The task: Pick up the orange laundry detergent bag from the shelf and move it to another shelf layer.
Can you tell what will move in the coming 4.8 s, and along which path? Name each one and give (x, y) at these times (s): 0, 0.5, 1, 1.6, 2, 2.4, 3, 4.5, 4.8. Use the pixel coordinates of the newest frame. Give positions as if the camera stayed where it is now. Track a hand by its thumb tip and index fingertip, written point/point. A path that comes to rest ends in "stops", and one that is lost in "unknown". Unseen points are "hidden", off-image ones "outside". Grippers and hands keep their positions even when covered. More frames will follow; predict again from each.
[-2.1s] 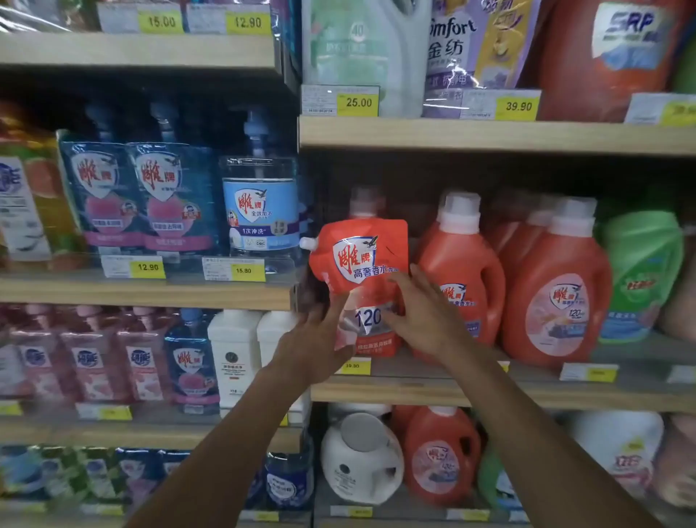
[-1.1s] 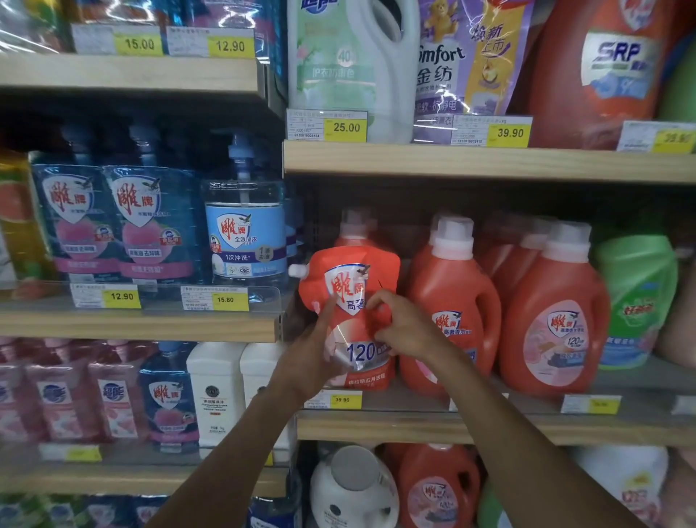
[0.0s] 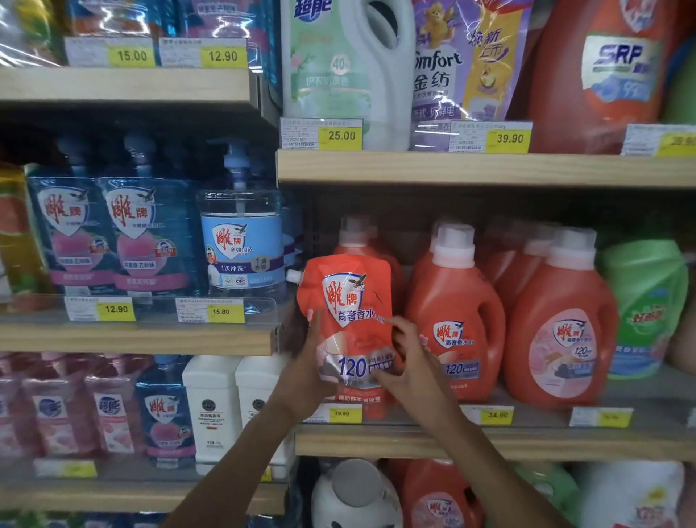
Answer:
orange detergent spout pouch: (348, 332) (347, 334) (358, 299) (428, 335) (614, 432) outside hidden hidden hidden
left hand: (343, 388)/(321, 309) (348, 396)/(346, 362) (362, 363)/(356, 332) (430, 422)/(419, 358) outside/(574, 477) outside unknown
right hand: (368, 376)/(381, 317) (354, 382)/(370, 344) (374, 353)/(389, 314) (448, 424)/(457, 333) outside/(679, 477) unknown

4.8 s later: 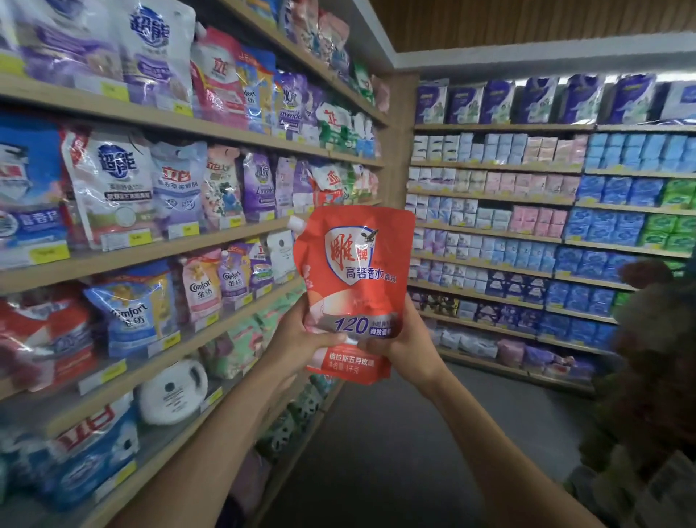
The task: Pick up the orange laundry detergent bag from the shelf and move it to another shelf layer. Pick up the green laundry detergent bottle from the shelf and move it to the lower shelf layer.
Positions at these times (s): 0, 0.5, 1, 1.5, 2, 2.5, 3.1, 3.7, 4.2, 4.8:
orange detergent spout pouch: (355, 292) (260, 272) (140, 290) (110, 308) (79, 313) (69, 333) (61, 338) stops
left hand: (347, 339)/(335, 300) (263, 310)/(243, 284) (154, 327)/(122, 303) (129, 342)/(104, 321) (103, 338)/(78, 319) (79, 357)/(77, 333) (81, 363)/(61, 350) (97, 360)/(83, 358) outside unknown
right hand: (358, 345)/(377, 297) (272, 314)/(277, 273) (161, 329)/(160, 289) (135, 341)/(127, 304) (110, 336)/(100, 301) (86, 354)/(80, 325) (98, 356)/(87, 332) (125, 340)/(127, 338) (47, 405)/(39, 396) outside

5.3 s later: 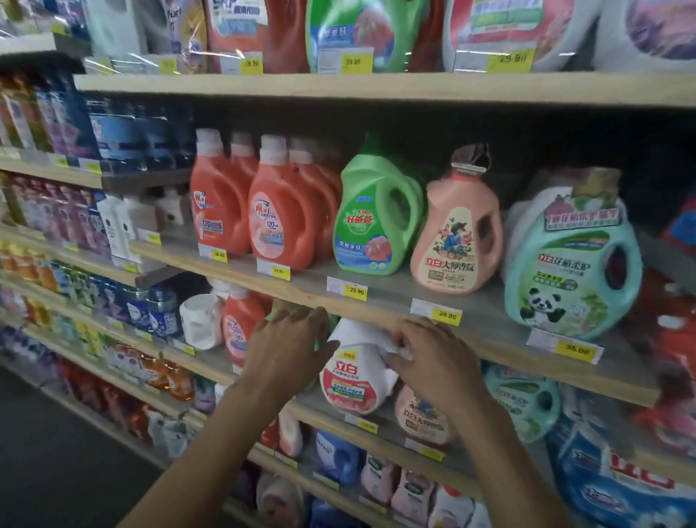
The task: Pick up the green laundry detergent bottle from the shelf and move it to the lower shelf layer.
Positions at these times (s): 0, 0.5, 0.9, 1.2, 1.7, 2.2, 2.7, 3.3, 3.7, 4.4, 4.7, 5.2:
mint green panda detergent bottle: (572, 267) (572, 267) (572, 267) (572, 267) (572, 267) (565, 267) (568, 265) (571, 245) (562, 256) (545, 402) (533, 430) (521, 427)
left hand: (340, 339)/(324, 326) (356, 277)/(347, 265) (365, 249)/(358, 238) (408, 254)/(403, 243) (521, 279)/(509, 268) (543, 287)/(519, 255) (542, 296)/(539, 253) (544, 289)/(525, 235) (535, 311)/(506, 247) (524, 445)/(488, 370) (514, 465)/(485, 401) (505, 451)/(482, 403)
right hand: (386, 350)/(391, 338) (395, 290)/(400, 276) (392, 267)/(397, 253) (431, 272)/(440, 260) (571, 295)/(581, 260) (576, 303)/(646, 243) (568, 303)/(620, 261) (579, 296)/(642, 238) (565, 324)/(635, 252) (544, 463)/(601, 411) (528, 479)/(582, 440) (517, 462)/(563, 436)

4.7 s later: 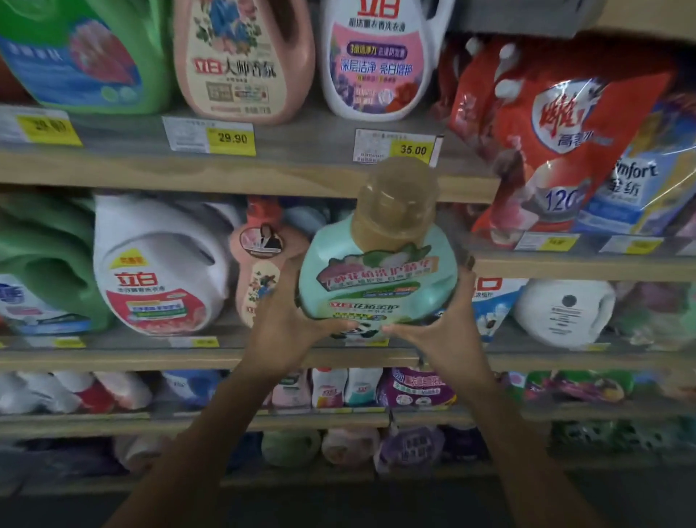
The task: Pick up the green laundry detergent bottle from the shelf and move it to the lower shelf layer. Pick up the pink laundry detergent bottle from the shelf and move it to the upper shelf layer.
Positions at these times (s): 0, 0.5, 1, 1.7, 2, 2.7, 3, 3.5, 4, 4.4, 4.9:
left hand: (358, 321)/(318, 257) (359, 310)/(330, 267) (371, 305)/(342, 256) (368, 305)/(339, 254) (366, 300)/(339, 251) (294, 301)/(280, 246) (233, 318)/(208, 245) (235, 306)/(214, 244) (268, 308)/(237, 249) (272, 303)/(251, 257) (271, 301)/(248, 250)
right hand: (379, 330)/(429, 264) (374, 317)/(413, 273) (382, 313)/(418, 265) (382, 309)/(426, 263) (384, 309)/(425, 270) (362, 300)/(380, 263) (310, 299)/(337, 248) (280, 291)/(302, 246) (278, 304)/(311, 249) (285, 305)/(314, 247) (286, 303)/(317, 250)

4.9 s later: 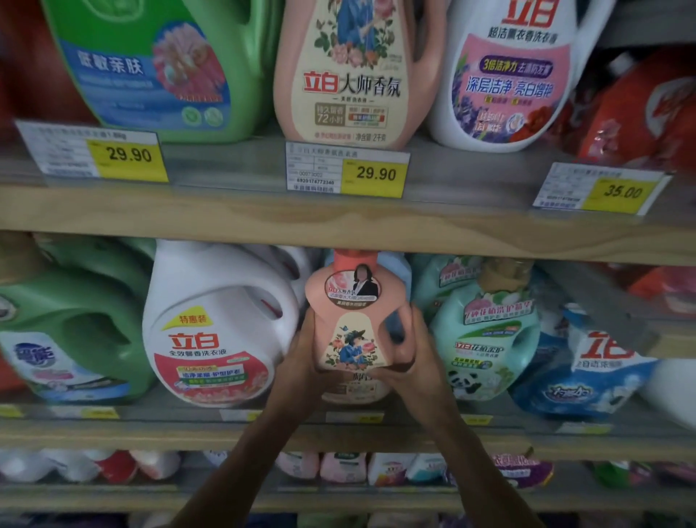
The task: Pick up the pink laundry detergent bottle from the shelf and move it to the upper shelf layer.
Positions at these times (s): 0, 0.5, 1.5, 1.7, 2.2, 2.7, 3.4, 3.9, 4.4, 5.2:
pink detergent bottle with red cap: (357, 323) (370, 349) (447, 162) outside outside (379, 5) (374, 33) (380, 53) (381, 22) (385, 33)
left hand: (357, 372)/(329, 306) (374, 409)/(348, 302) unknown
right hand: (367, 371)/(403, 304) (379, 405)/(421, 311) (564, 389)/outside unknown

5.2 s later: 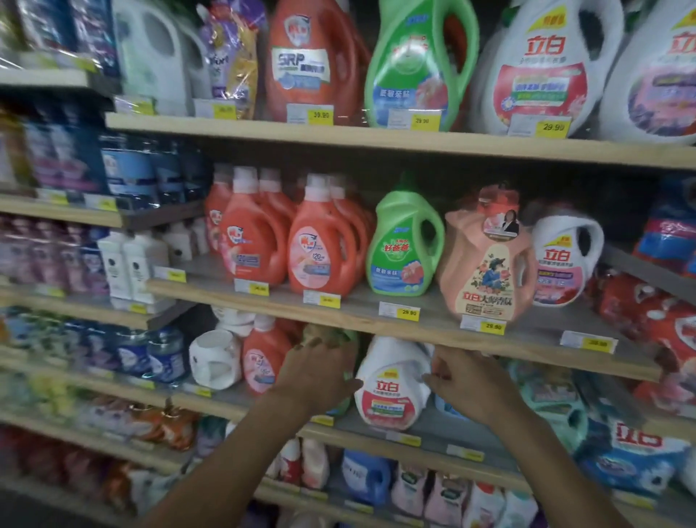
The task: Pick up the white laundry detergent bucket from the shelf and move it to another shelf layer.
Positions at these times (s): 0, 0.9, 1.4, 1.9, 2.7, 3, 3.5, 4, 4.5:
left hand: (361, 381)/(349, 360) (298, 404)/(297, 387) (646, 521)/(622, 495) outside outside outside outside outside outside
right hand: (422, 377)/(442, 381) (357, 415)/(368, 413) outside outside outside outside outside outside outside

